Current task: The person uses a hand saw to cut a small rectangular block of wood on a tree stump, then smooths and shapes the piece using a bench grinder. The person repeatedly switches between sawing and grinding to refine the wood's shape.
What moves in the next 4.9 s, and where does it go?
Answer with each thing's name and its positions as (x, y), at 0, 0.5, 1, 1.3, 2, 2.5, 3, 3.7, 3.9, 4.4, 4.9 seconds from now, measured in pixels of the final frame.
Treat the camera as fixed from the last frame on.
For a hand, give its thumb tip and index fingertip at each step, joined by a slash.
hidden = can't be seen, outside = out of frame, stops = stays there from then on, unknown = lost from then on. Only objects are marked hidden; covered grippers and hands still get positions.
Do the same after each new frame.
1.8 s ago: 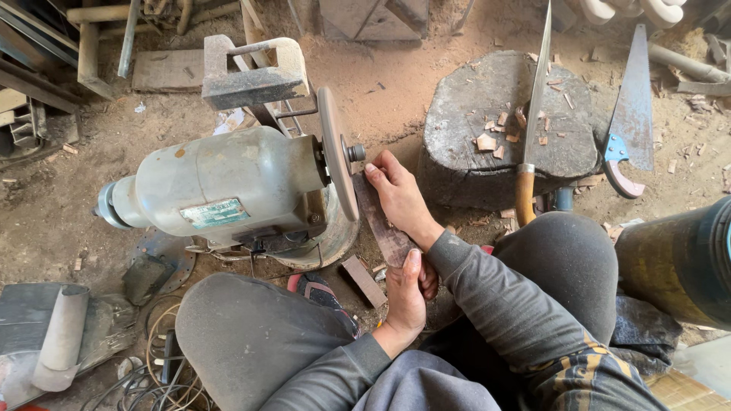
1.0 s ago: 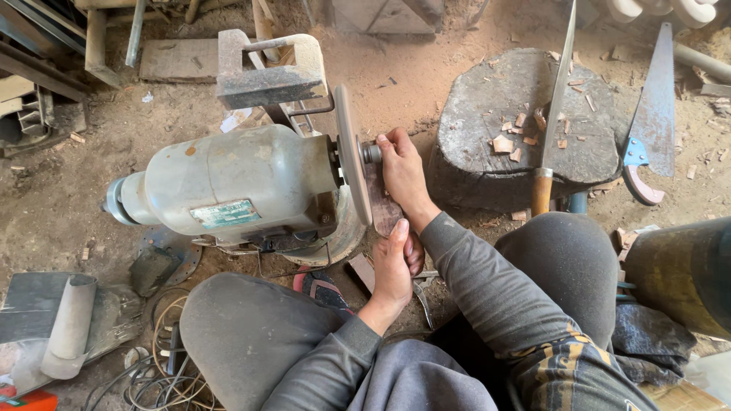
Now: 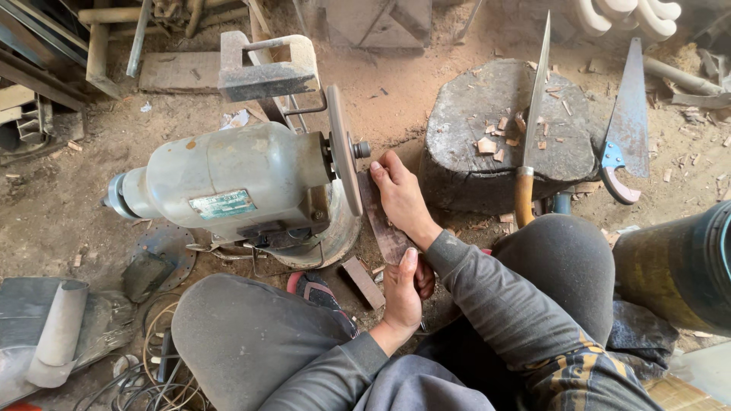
wooden handle block: (382, 221) (373, 194) (375, 201) (397, 236) (473, 213) (480, 167) (486, 121) (484, 130) (492, 128) (492, 119) (483, 145)
machete with curved wooden handle: (532, 119) (532, 119) (532, 119) (532, 119) (532, 119) (541, 113) (509, 115) (485, 118) (500, 101) (498, 109) (484, 147)
left hand: (408, 252)/(417, 279) (393, 222)/(399, 251) (398, 229)/(404, 257) (432, 268)/(432, 286) (466, 259)/(440, 221) (484, 182)/(471, 160) (495, 103)/(472, 115) (484, 118)/(475, 120) (488, 122)/(480, 122) (483, 120)/(474, 123) (486, 129)/(477, 128)
right hand: (374, 162)/(380, 171) (376, 138)/(378, 146) (375, 143)/(377, 151) (393, 181)/(384, 183) (501, 179)/(489, 172) (519, 178)/(543, 163) (499, 197)/(500, 200) (488, 191)/(489, 196) (495, 192)/(495, 196) (489, 200)/(489, 207) (486, 199)/(484, 201)

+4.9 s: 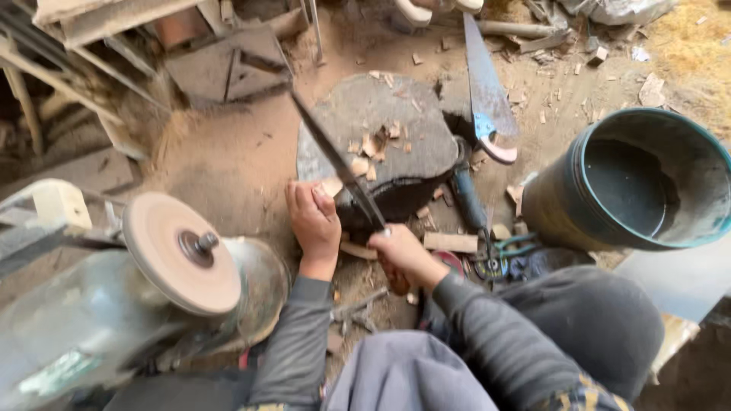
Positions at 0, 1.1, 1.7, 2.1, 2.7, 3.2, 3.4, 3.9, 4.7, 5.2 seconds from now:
wooden handle block: (329, 187) (326, 177) (323, 173) (326, 219) (332, 259) (285, 254) (276, 256) (273, 276) (263, 279) (257, 264)
machete with curved wooden handle: (346, 177) (320, 135) (342, 157) (375, 145) (339, 155) stops
left hand: (322, 173)/(318, 172) (316, 184)/(313, 179) (309, 182)/(310, 177) (329, 231)/(314, 231) (319, 296)/(323, 277) (309, 294)/(309, 280) (299, 294)/(309, 283) (307, 301)/(325, 313) (297, 301)/(315, 315) (282, 286)/(298, 303)
right hand: (371, 225)/(371, 226) (372, 216)/(382, 220) (375, 221)/(382, 218) (387, 196)/(406, 185) (322, 198)/(339, 205) (289, 185)/(264, 199) (270, 212)/(258, 200) (250, 239)/(251, 236) (237, 239)/(244, 238) (242, 218)/(244, 217)

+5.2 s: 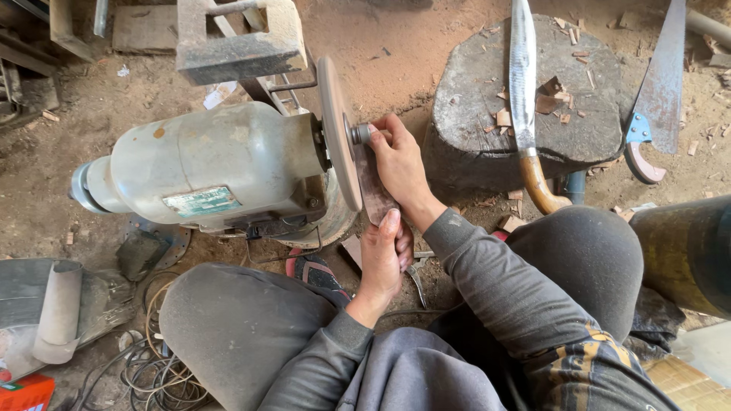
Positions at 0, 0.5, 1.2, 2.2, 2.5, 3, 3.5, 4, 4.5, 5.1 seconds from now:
wooden handle block: (371, 183) (371, 163) (373, 163) (382, 195) (379, 191) (374, 171) (376, 157) (380, 150) (386, 148) (378, 150)
left hand: (392, 214)/(396, 237) (388, 192)/(398, 208) (383, 195)/(396, 219) (400, 232)/(411, 253) (396, 225)/(407, 247) (390, 206)/(399, 229) (390, 191)/(399, 208) (388, 183)/(409, 190) (383, 185)/(405, 183) (387, 182)/(412, 197)
right hand: (373, 132)/(372, 132) (372, 108)/(373, 114) (374, 111)/(374, 115) (375, 144)/(374, 147) (374, 141)/(374, 143) (377, 120)/(378, 124) (382, 105)/(380, 102) (396, 101)/(394, 101) (413, 105)/(413, 104) (393, 101)/(390, 102)

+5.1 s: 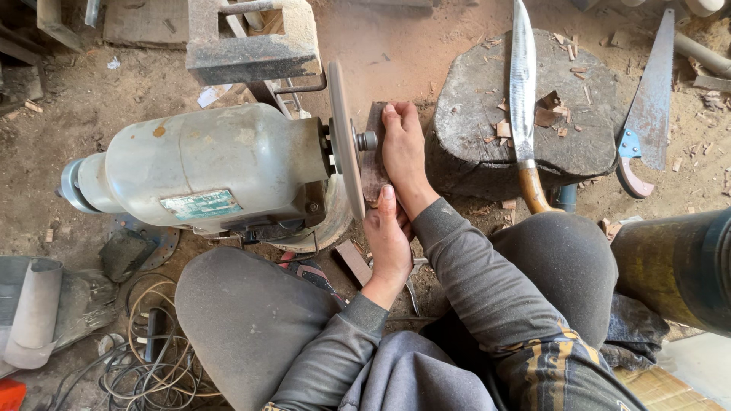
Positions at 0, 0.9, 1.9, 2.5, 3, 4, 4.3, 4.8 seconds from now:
wooden handle block: (375, 158) (376, 201) (457, 223) (444, 187) (404, 158) (404, 161) (407, 163) (399, 157)
left hand: (384, 190)/(408, 206) (405, 234)/(417, 261) (445, 271)/(422, 249) (439, 229)/(425, 200) (408, 165)/(421, 163) (399, 167)/(404, 188) (398, 166)/(401, 188) (398, 163)/(406, 186)
right hand: (391, 109)/(388, 110) (374, 154)/(373, 153) (494, 196)/(479, 163) (475, 131)/(464, 134) (417, 105)/(415, 113) (428, 114)/(423, 126) (436, 118)/(428, 131) (413, 106)/(409, 117)

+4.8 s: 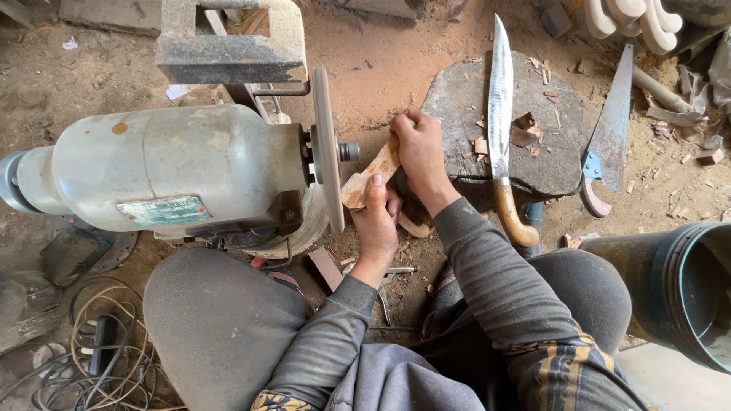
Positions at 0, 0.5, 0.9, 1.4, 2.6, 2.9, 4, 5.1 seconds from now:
wooden handle block: (378, 171) (383, 172) (391, 182) (394, 187) (397, 198) (396, 199) (391, 184) (390, 180)
left hand: (377, 177)/(384, 202) (377, 178)/(381, 201) (379, 184)/(388, 196) (380, 187)/(391, 196) (376, 189)/(386, 207) (384, 188)/(392, 203) (383, 180)/(391, 186) (384, 179)/(389, 184)
right hand: (396, 120)/(391, 130) (409, 126)/(401, 137) (427, 148)/(423, 163) (432, 158)/(429, 175) (434, 168)/(441, 188) (436, 174)/(442, 192) (424, 153)/(430, 170) (418, 146)/(423, 162)

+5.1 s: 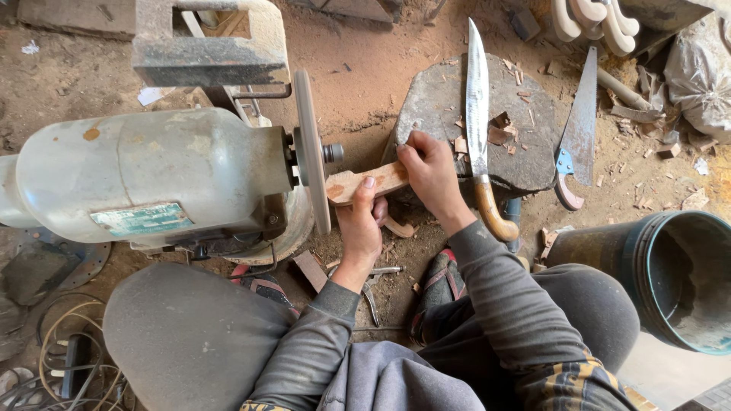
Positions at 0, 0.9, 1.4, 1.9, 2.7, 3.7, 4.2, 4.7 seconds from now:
wooden handle block: (375, 182) (376, 198) (374, 179) (364, 176) (372, 199) (367, 183) (413, 207) (373, 237)
left hand: (369, 181)/(374, 186) (362, 191)/(369, 197) (368, 179)/(370, 193) (368, 177)/(370, 196) (354, 189)/(363, 193) (369, 187)/(371, 202) (403, 260)/(397, 236) (371, 283)/(365, 265)
right hand: (401, 147)/(407, 163) (415, 177)/(420, 199) (399, 144)/(406, 158) (376, 129)/(389, 140) (410, 181)/(413, 201) (384, 146)/(398, 156) (440, 182)/(424, 147) (390, 205)/(381, 172)

